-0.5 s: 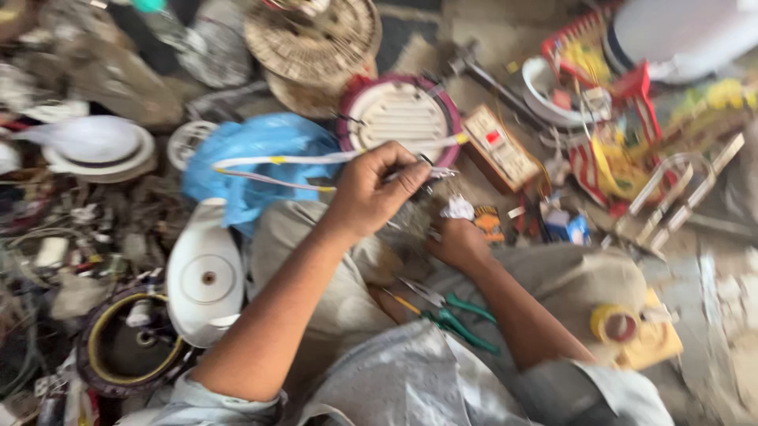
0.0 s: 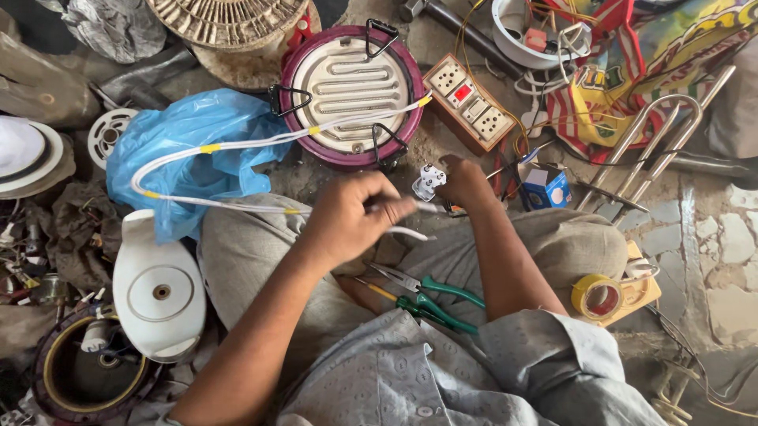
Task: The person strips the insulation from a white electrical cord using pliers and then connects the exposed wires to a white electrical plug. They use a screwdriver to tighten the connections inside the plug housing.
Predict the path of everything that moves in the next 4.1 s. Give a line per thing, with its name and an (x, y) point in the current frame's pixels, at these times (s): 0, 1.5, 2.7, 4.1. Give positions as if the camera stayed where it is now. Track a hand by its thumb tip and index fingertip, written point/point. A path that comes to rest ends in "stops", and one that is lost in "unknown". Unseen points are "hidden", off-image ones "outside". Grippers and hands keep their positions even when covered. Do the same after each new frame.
white electrical cord with yellow tape bands: (152, 164) (168, 172) stops
white electrical plug: (430, 180) (429, 172) (440, 154) (578, 64)
yellow-handled screwdriver: hidden (456, 200) (475, 201) (474, 176)
left hand: (412, 204)/(394, 205) (368, 214)/(362, 214) (366, 221)/(363, 218) (425, 119)/(440, 112)
right hand: (436, 187)/(442, 159) (445, 150)/(439, 161) (473, 135)/(458, 150) (510, 117)/(470, 117)

